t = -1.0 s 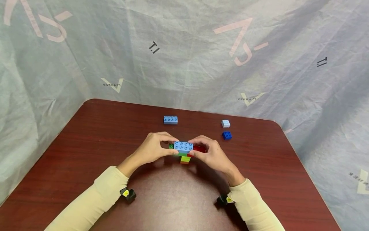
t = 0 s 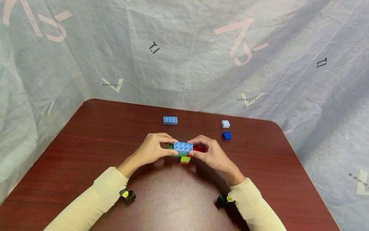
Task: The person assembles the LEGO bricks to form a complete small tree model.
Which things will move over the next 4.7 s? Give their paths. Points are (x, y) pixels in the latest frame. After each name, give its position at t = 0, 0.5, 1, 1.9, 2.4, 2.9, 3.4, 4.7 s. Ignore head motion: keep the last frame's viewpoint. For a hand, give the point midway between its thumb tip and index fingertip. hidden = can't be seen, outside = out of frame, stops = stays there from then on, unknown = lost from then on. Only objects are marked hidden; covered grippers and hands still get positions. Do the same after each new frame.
dark blue square brick: (227, 136) (227, 136) (227, 136) (227, 136) (227, 136) (227, 136) (227, 135) (210, 139)
right hand: (190, 150) (190, 150) (190, 149) (210, 134) (233, 131) (233, 135) (230, 135) (214, 141)

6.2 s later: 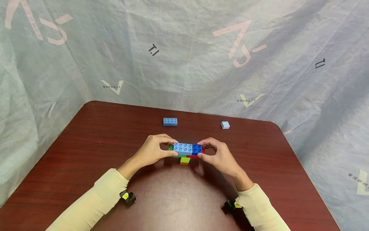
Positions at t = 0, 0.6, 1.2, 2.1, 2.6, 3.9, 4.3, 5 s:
left hand: (180, 148) (180, 148) (180, 148) (180, 149) (179, 146) (170, 119) stops

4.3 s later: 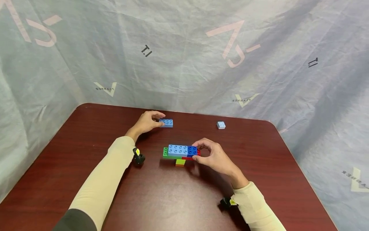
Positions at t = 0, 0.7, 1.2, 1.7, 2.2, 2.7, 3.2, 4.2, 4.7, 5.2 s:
light blue rectangular brick: (166, 123) (166, 123) (168, 124) (171, 129) (177, 138) (181, 145) (184, 146) stops
left hand: (166, 120) (166, 123) (168, 124) (171, 130) (176, 139) (180, 145) (183, 147) (182, 148) (179, 147) (179, 147)

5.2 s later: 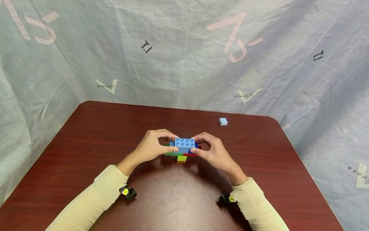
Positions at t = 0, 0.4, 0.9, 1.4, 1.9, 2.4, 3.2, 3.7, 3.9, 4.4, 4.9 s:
right hand: (193, 147) (193, 147) (192, 147) (192, 148) (192, 147) (199, 141) (227, 115) (230, 119) (229, 120) (227, 121) (225, 124)

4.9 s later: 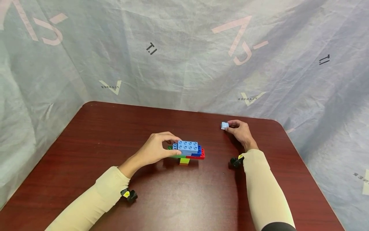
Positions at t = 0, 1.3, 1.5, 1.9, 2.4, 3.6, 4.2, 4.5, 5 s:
pale blue square brick: (225, 126) (210, 132) (207, 133) (200, 134) (192, 141) (187, 145) stops
right hand: (228, 126) (214, 133) (211, 133) (204, 134) (197, 141) (192, 145) (192, 147) (192, 146) (198, 150)

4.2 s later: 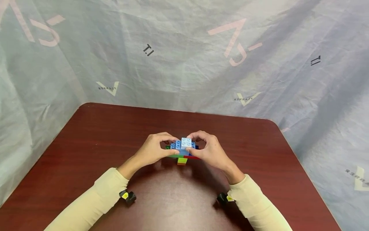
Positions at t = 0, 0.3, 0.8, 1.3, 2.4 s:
multicolored LEGO tree model: (183, 155) (183, 155) (183, 155) (183, 155) (187, 135)
dark blue square brick: (196, 148) (196, 149) (196, 151) (196, 151) (195, 131)
light blue rectangular brick: (184, 149) (184, 149) (185, 149) (185, 149) (187, 126)
pale blue square brick: (186, 143) (186, 143) (186, 143) (187, 143) (187, 120)
left hand: (182, 148) (180, 148) (177, 148) (173, 150) (177, 129)
right hand: (189, 146) (189, 145) (195, 149) (199, 152) (201, 132)

